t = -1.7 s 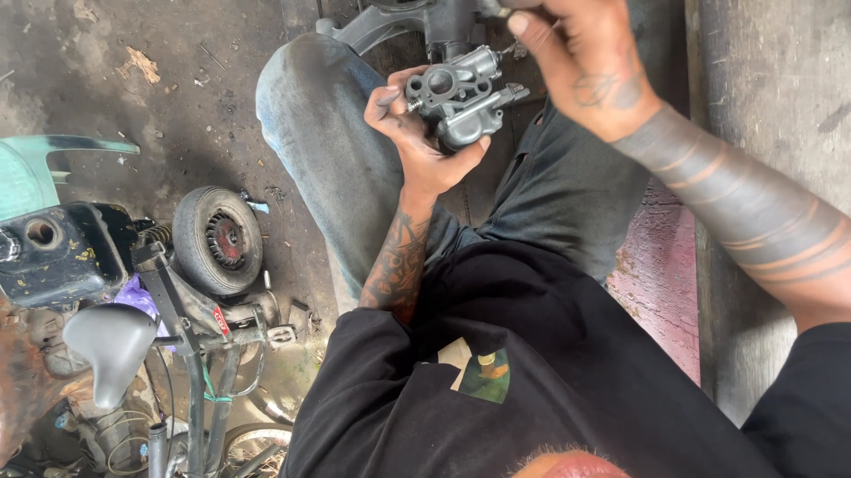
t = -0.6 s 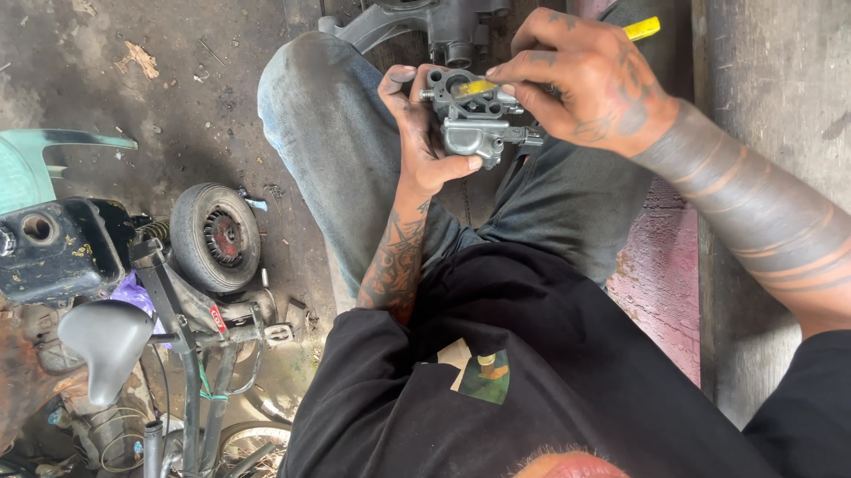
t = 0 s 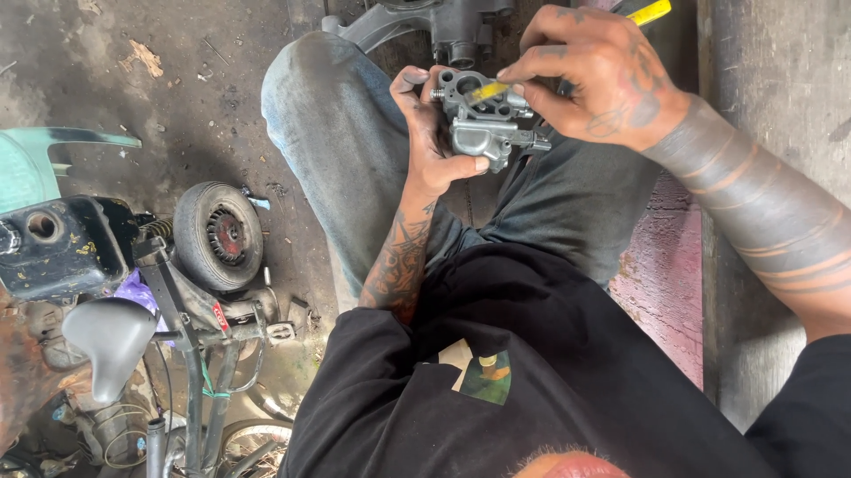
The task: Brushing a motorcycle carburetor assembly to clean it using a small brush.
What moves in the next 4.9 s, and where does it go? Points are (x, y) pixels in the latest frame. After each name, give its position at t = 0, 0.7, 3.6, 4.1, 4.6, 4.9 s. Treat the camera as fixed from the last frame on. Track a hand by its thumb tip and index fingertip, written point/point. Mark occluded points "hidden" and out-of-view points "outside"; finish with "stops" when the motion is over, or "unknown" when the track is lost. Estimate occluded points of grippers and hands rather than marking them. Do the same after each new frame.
silver metal carburetor: (485, 117) (483, 115) (494, 204) (464, 127) (470, 122) (475, 126)
small yellow-handled brush: (492, 90) (490, 89) hidden (477, 89) (482, 90) (469, 85)
left hand: (484, 154)/(429, 84) (485, 154)/(428, 86) (500, 273)/(416, 260) (496, 151)/(427, 154) (495, 147)/(438, 158) (502, 158)/(446, 159)
right hand: (521, 81)/(505, 77) (520, 77)/(503, 74) (631, 27)/(643, 30) (504, 89)/(491, 77) (508, 89)/(498, 76) (496, 86)/(489, 72)

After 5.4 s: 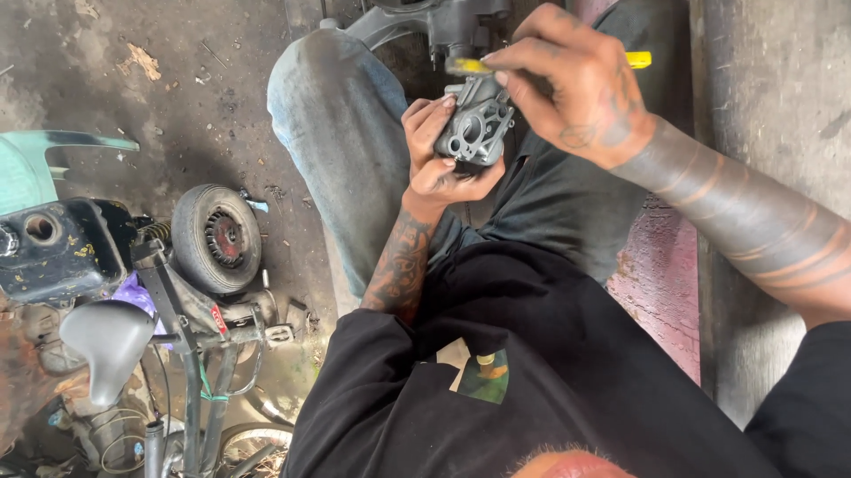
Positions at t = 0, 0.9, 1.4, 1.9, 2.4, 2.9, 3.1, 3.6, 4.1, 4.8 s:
silver metal carburetor: (476, 122) (469, 124) (455, 119) (463, 120) (473, 134) (468, 140) (467, 139) (471, 137) (483, 148) (455, 112)
small yellow-handled brush: (475, 65) (460, 76) (465, 79) (475, 92) (481, 100) (453, 111) (449, 117) (457, 110) (465, 115) (477, 112)
left hand: (497, 142)/(452, 156) (490, 141)/(451, 152) (485, 140)/(415, 147) (489, 147)/(417, 136) (489, 167)/(420, 132) (484, 173)/(420, 120) (489, 170)/(422, 117) (491, 170)/(428, 111) (477, 184)/(430, 90) (477, 144)/(398, 86)
right hand: (504, 69)/(490, 60) (485, 85)/(476, 69) (493, 80)/(480, 70) (504, 77)/(487, 78) (514, 85)/(504, 87) (485, 118)/(469, 101) (481, 120)/(466, 106) (485, 117)/(468, 105) (487, 115)/(474, 103) (497, 103)/(487, 96)

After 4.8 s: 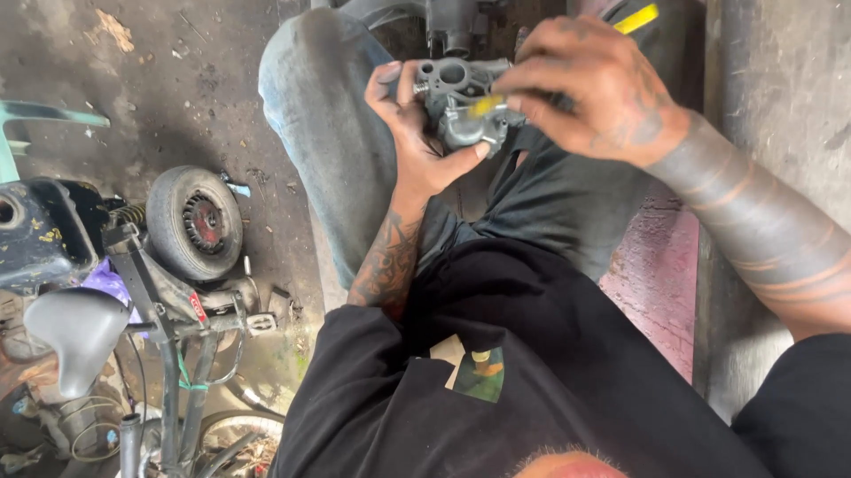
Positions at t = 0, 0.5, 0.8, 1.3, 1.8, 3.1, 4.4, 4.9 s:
silver metal carburetor: (464, 104) (434, 89) (439, 93) (418, 79) (423, 81) (454, 114) (465, 81) (477, 87)
small yellow-handled brush: (487, 105) (476, 110) (469, 118) (506, 55) (483, 71) (510, 46) (514, 23) (504, 53)
left hand: (485, 139)/(404, 73) (463, 123)/(370, 88) (480, 122)/(387, 107) (431, 105)/(364, 78) (456, 120)/(377, 98) (482, 143)/(434, 164) (424, 75)/(462, 59) (435, 65)/(496, 71)
right hand: (508, 96)/(499, 88) (498, 102)/(491, 92) (489, 115)/(483, 99) (534, 48)/(526, 34) (507, 71)/(501, 55) (530, 35)/(526, 26) (535, 20)/(534, 7) (530, 46)/(526, 34)

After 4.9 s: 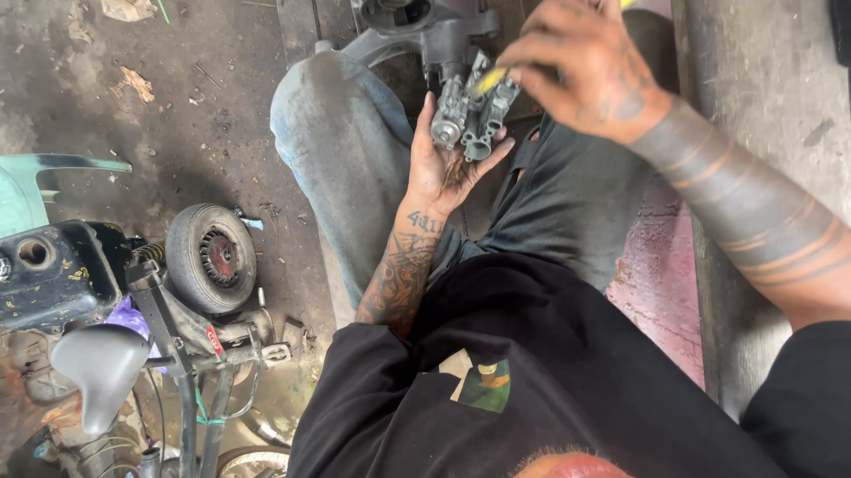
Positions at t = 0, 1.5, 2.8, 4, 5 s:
silver metal carburetor: (469, 113) (478, 120) (466, 107) (446, 127) (439, 133)
small yellow-handled brush: (491, 81) (507, 95) (499, 56) (468, 103) (441, 104)
left hand: (429, 96)/(486, 97) (441, 99)/(502, 127) (427, 101)/(473, 95) (413, 111)/(468, 111) (402, 117)/(445, 111)
right hand: (514, 74)/(509, 63) (521, 79)/(525, 84) (520, 49)/(514, 43) (498, 110)/(481, 99) (470, 106)/(459, 95)

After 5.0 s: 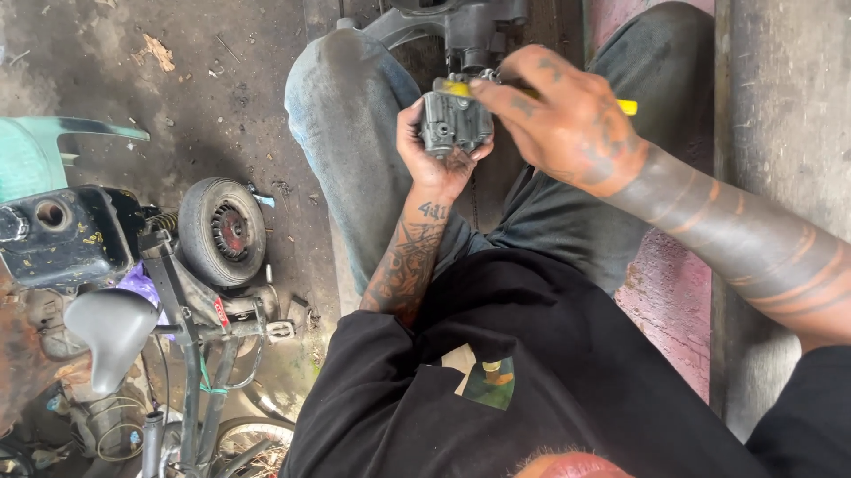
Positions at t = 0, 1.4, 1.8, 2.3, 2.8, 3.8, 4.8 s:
silver metal carburetor: (456, 119) (451, 117) (439, 115) (432, 117) (428, 133) (440, 89) (437, 112)
small yellow-handled brush: (460, 89) (456, 140) (477, 121) (478, 127) (459, 151) (473, 100) (502, 56)
left hand: (419, 101)/(464, 97) (412, 110)/(452, 109) (400, 109)/(438, 110) (388, 114)/(433, 84) (383, 136)/(421, 93) (395, 102)/(455, 76) (391, 103)/(467, 84)
right hand: (490, 92)/(479, 81) (496, 140)/(475, 137) (520, 131)/(491, 113) (516, 134)/(495, 119) (497, 138)/(471, 135) (499, 90)/(493, 86) (537, 52)/(527, 52)

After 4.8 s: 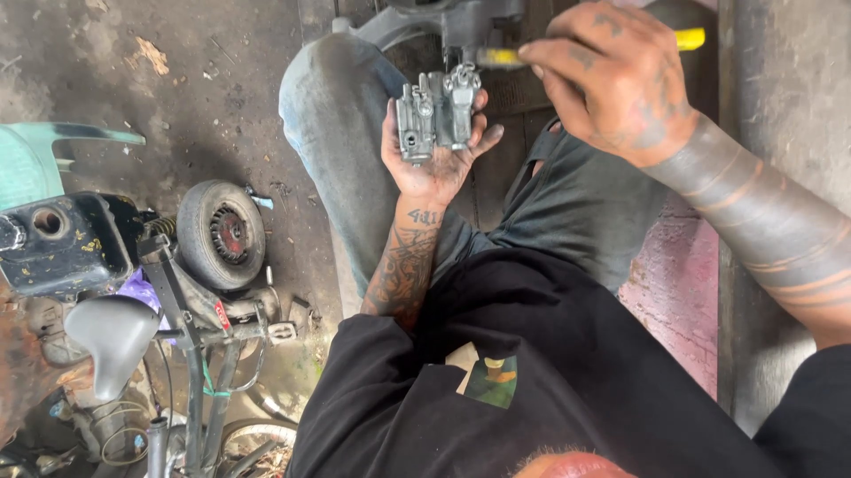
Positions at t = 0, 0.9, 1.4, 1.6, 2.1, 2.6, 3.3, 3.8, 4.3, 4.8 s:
silver metal carburetor: (437, 113) (421, 116) (425, 121) (409, 124) (412, 125) (428, 134) (403, 130) (422, 136) (406, 135) (435, 145)
small yellow-handled brush: (504, 56) (483, 104) (478, 91) (475, 118) (451, 150) (458, 110) (483, 127) (466, 140) (502, 92) (523, 68)
left hand: (391, 105)/(467, 84) (377, 123)/(405, 89) (384, 134)/(401, 95) (368, 141)/(386, 96) (378, 146)/(386, 103) (403, 156)/(402, 113) (362, 151)/(375, 104) (391, 160)/(397, 112) (368, 159)/(377, 107) (407, 146)/(428, 104)
right hand: (540, 52)/(530, 51) (510, 125)/(492, 112) (498, 124)/(485, 105) (509, 140)/(492, 127) (483, 171)/(462, 158) (490, 137)/(477, 122) (520, 140)/(504, 135) (491, 170)/(471, 154) (543, 98)/(526, 89) (552, 57)/(543, 63)

